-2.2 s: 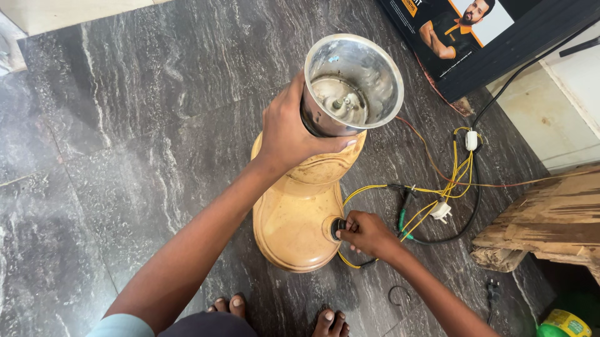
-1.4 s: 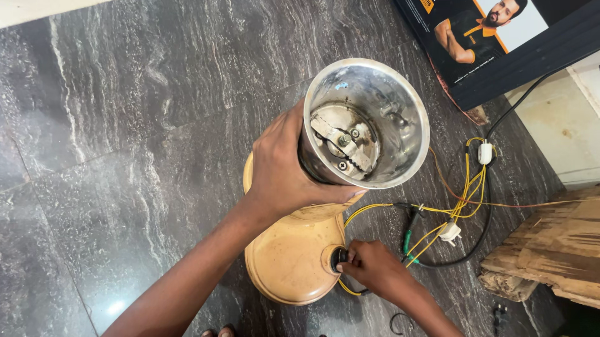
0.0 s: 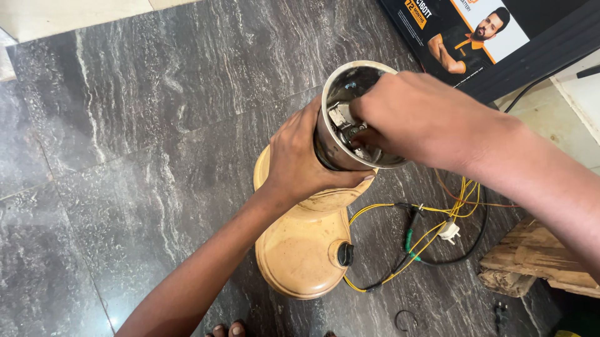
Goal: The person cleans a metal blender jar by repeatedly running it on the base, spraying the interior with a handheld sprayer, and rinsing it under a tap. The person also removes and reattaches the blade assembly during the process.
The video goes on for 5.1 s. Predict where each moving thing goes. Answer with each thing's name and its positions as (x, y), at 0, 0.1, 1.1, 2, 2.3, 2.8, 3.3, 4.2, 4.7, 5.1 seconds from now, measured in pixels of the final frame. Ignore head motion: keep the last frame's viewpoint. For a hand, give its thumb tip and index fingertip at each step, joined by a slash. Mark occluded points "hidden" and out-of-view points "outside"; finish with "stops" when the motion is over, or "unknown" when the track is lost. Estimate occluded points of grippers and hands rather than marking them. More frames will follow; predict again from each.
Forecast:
steel blender jar: (356, 120) (356, 120) (358, 130) (360, 132) (356, 134) (353, 133) stops
left hand: (368, 175)/(328, 90) (367, 177)/(327, 94) (367, 187)/(326, 104) (363, 189)/(318, 108) (358, 189)/(317, 111) (355, 188)/(315, 113) stops
right hand: (364, 137)/(372, 128) (359, 132)/(375, 125) (360, 126)/(357, 110) (343, 255)/(351, 274) (345, 254)/(347, 275) (346, 257)/(343, 272) (334, 263)/(342, 277) stops

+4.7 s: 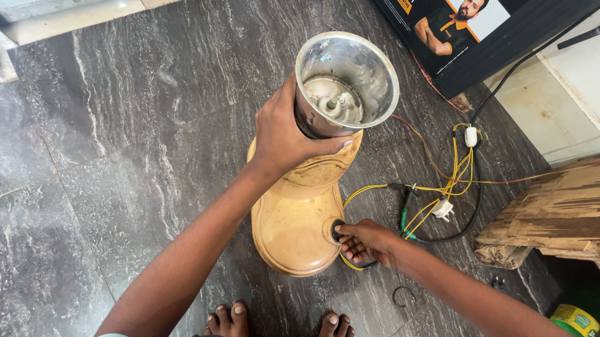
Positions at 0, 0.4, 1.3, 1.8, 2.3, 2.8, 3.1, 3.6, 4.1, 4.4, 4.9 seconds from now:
steel blender jar: (343, 86) (344, 87) (336, 83) (333, 83) stops
left hand: (348, 138)/(310, 69) (350, 138)/(313, 71) (341, 137)/(303, 68) (340, 136)/(300, 67) (338, 136)/(299, 66) (338, 136)/(299, 64) (339, 136)/(297, 65) (336, 138)/(295, 67) (337, 135)/(292, 60) stops

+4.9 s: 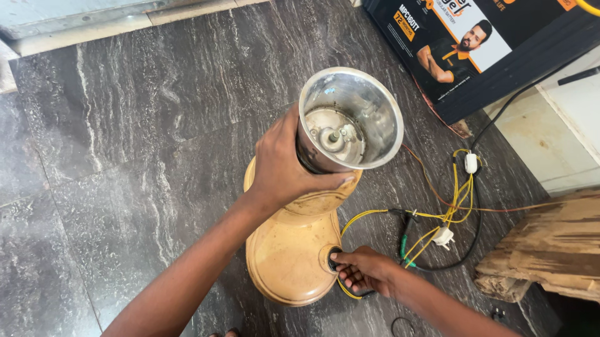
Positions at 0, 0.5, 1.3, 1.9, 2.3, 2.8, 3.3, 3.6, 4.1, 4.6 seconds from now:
steel blender jar: (347, 123) (348, 126) (348, 123) (349, 121) (349, 123) (353, 125) (355, 124) (357, 122) (367, 166) (372, 171)
yellow blender base with black knob: (294, 227) (294, 227) (294, 227) (294, 227) (294, 227) (294, 227) (294, 227) (302, 227) (306, 261) (314, 264)
left hand: (351, 177)/(307, 100) (352, 181)/(310, 96) (352, 179)/(310, 97) (353, 176)/(314, 98) (350, 181)/(308, 97) (349, 184)/(312, 103) (348, 185)/(309, 105) (338, 173)/(337, 93) (353, 218)/(347, 132) (357, 219)/(351, 134)
right hand: (332, 255)/(343, 268) (333, 259)/(344, 272) (341, 269)/(348, 265) (344, 226)/(358, 216) (339, 176)/(404, 89) (338, 167)/(379, 89) (344, 165)/(379, 93) (337, 183)/(389, 100) (347, 213)/(395, 143) (357, 219)/(401, 142)

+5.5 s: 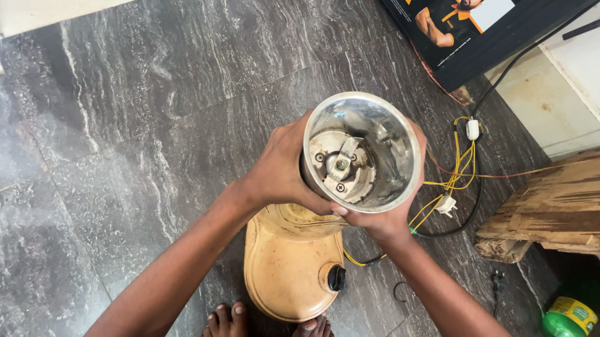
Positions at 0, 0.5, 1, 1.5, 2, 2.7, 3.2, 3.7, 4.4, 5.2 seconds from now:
steel blender jar: (358, 154) (365, 151) (384, 138) (400, 136) hidden hidden hidden hidden hidden hidden
yellow blender base with black knob: (294, 249) (297, 248) (301, 221) stops
left hand: (340, 206)/(342, 114) (348, 212)/(331, 110) (355, 214)/(338, 97) (387, 214)/(357, 86) unknown
right hand: (337, 205)/(391, 127) (376, 215)/(385, 122) (389, 212)/(410, 107) (409, 223)/(425, 99) unknown

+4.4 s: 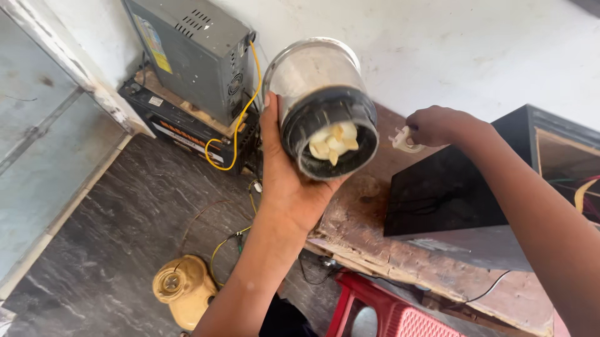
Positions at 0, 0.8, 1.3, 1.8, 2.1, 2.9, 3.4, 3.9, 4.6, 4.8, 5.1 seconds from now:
steel blender jar: (321, 108) (341, 149) (334, 154) (323, 165) (315, 163) (312, 162) (309, 165) (321, 173) outside outside outside
white power plug with thin cord: (407, 140) (390, 179) (381, 200) (375, 211) (378, 218) (376, 216) stops
left hand: (264, 99)/(323, 94) (296, 147)/(343, 137) (287, 155)/(336, 144) (275, 176)/(313, 155) (272, 175)/(307, 158) (282, 161)/(315, 156) (279, 161)/(309, 153) (298, 177)/(313, 169) outside/(427, 333) outside outside
right hand: (417, 139)/(414, 134) (404, 180)/(399, 172) (390, 195)/(385, 189) (381, 217)/(372, 203) (366, 205)/(366, 194) (340, 180)/(332, 201) (325, 218)/(321, 199) (343, 215)/(355, 208) outside/(388, 325) outside outside

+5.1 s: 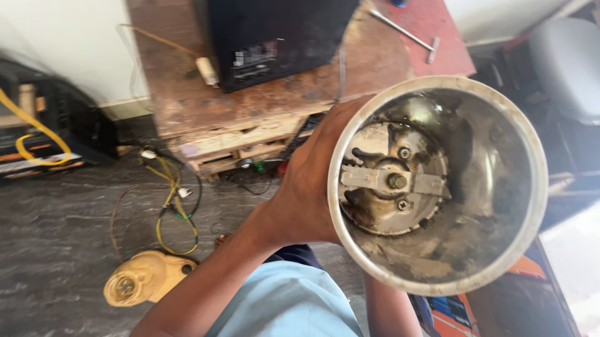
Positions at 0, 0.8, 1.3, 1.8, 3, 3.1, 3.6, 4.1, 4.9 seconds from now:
steel blender jar: (429, 185) (437, 122) (450, 87) (417, 67) (405, 40) (395, 43) (392, 35) stops
left hand: (402, 226)/(368, 112) (455, 134)/(441, 78) (463, 81)/(455, 30) (444, 61)/(409, 36) (420, 50)/(404, 45) (397, 49)/(388, 46) (377, 42)/(385, 38) (382, 39)/(386, 37) (385, 39)/(386, 38)
right hand: (359, 181)/(352, 170) (412, 136)/(404, 132) (434, 101)/(425, 99) (415, 90)/(404, 91) (415, 69)/(417, 63) (413, 64)/(411, 60) (408, 60)/(411, 45) (406, 62)/(412, 54) (408, 60)/(415, 47)

